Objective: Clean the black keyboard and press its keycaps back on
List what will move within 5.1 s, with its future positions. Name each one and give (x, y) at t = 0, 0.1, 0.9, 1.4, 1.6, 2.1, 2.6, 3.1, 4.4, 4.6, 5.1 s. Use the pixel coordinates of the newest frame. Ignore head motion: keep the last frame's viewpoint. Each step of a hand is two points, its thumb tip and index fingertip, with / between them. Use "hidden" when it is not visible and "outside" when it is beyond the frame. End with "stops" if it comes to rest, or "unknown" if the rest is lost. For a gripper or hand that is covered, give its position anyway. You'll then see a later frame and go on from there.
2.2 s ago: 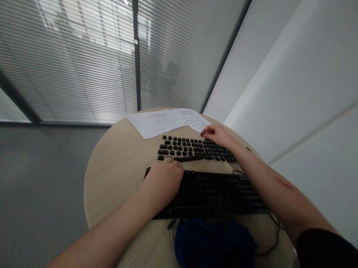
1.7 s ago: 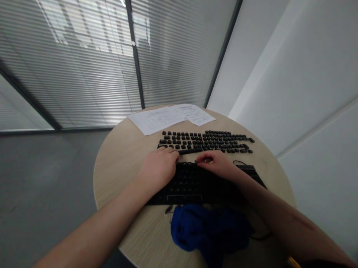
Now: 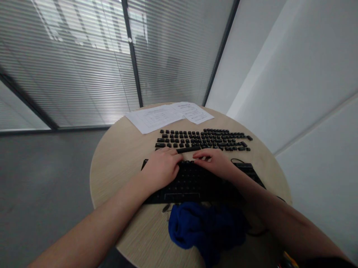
black keycap: (205, 130) (205, 130) (205, 130) (202, 129) (203, 122) (198, 159) (196, 161) stops
left hand: (177, 164)/(182, 164) (183, 170)/(190, 168) (197, 175)/(197, 170) (198, 177)/(196, 169) (199, 178)/(198, 167) (192, 171)/(193, 166) (188, 169)/(189, 167) (188, 169)/(189, 167) (152, 151)/(140, 157) (152, 154)/(145, 159) (152, 161)/(152, 162)
right hand: (197, 160)/(193, 159) (209, 146)/(205, 145) (208, 128)/(205, 128) (205, 129)/(203, 129) (205, 124)/(204, 123) (202, 161)/(200, 159) (201, 163)/(195, 157) (202, 164)/(196, 156) (199, 164)/(192, 157) stops

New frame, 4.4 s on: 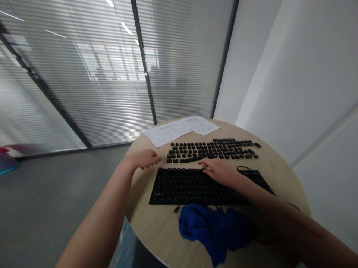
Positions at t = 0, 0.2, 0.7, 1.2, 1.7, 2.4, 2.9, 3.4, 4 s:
black keycap: (214, 140) (214, 140) (214, 140) (214, 140) (214, 140) (212, 133) (216, 164) (212, 168) (211, 169)
left hand: (165, 160)/(156, 166) (165, 162)/(160, 168) (165, 168)/(165, 170) (164, 164)/(160, 171) (160, 167)/(160, 171) (161, 168)/(164, 170) (169, 172)/(173, 169) (179, 181)/(180, 171) (183, 183)/(181, 171)
right hand: (205, 171)/(199, 165) (205, 171)/(199, 165) (206, 172)/(198, 166) (217, 139)/(214, 138) (216, 139)/(214, 138) (214, 135)/(211, 134) (218, 167)/(213, 164) (214, 171)/(210, 167) (212, 170)/(209, 165)

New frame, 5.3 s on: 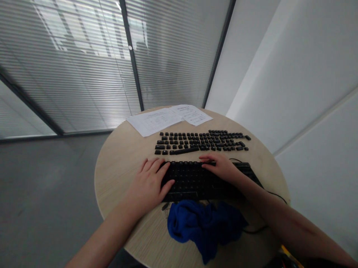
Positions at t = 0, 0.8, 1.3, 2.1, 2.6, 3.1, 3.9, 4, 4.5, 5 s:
black keycap: (210, 131) (210, 131) (208, 130) (222, 142) (207, 160) stops
right hand: (203, 166)/(199, 160) (215, 129)/(211, 128) (211, 131)/(208, 130) (222, 146)/(221, 140) (210, 163)/(204, 155) (211, 164)/(203, 155) (209, 164)/(200, 155) (209, 164)/(199, 156) (218, 129)/(214, 127) (214, 130)/(212, 128)

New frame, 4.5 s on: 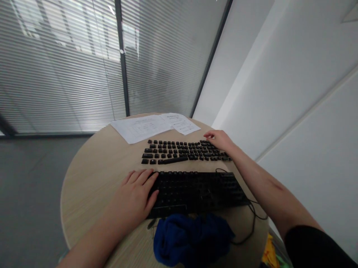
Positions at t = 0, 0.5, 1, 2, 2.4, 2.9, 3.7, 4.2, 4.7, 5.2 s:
black keycap: (201, 141) (201, 140) (199, 137) (201, 172) stops
black keycap: hidden hidden hidden (205, 141) (205, 141) (205, 141) (205, 141) (205, 141) (203, 141) (203, 134)
right hand: (207, 140)/(203, 138) (203, 140)/(201, 139) (201, 137)/(198, 135) (203, 175)/(197, 161) (203, 175)/(199, 155) (204, 175)/(197, 160) (210, 144)/(207, 141) (207, 140)/(205, 138) (206, 141)/(204, 140) (206, 136)/(205, 132)

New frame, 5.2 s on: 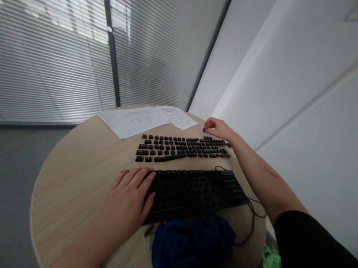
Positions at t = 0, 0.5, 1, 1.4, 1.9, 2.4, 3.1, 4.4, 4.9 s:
black keycap: (204, 130) (207, 170) (207, 172) (207, 173) (205, 173) (205, 172) (205, 172) hidden hidden
black keycap: hidden hidden hidden hidden hidden (202, 140) (197, 138) (204, 124) (199, 137)
right hand: (206, 133)/(204, 129) (208, 172)/(204, 167) (209, 173)/(202, 164) (209, 173)/(202, 163) (209, 174)/(197, 167) (203, 136)/(201, 136) (198, 139)/(196, 140) (204, 127)/(211, 107) (199, 137)/(196, 129)

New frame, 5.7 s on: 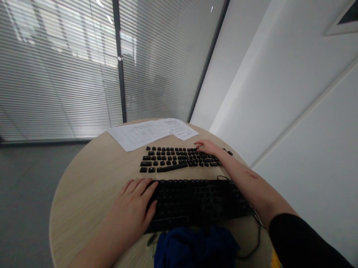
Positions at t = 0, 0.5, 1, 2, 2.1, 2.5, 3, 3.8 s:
black keycap: hidden (206, 147) (206, 146) (215, 174) (215, 177) (213, 180) stops
left hand: (155, 199)/(159, 184) (154, 199)/(159, 184) (154, 200)/(158, 184) (156, 198)/(157, 183) (157, 198)/(157, 183) (160, 179)/(155, 177) (169, 184)/(171, 180) (169, 188)/(173, 179)
right hand: (198, 151)/(194, 144) (207, 140)/(204, 138) (208, 146)/(204, 144) (216, 178)/(213, 170) (215, 179)/(212, 170) (215, 182)/(210, 172) (215, 183)/(207, 171) (217, 183)/(206, 168)

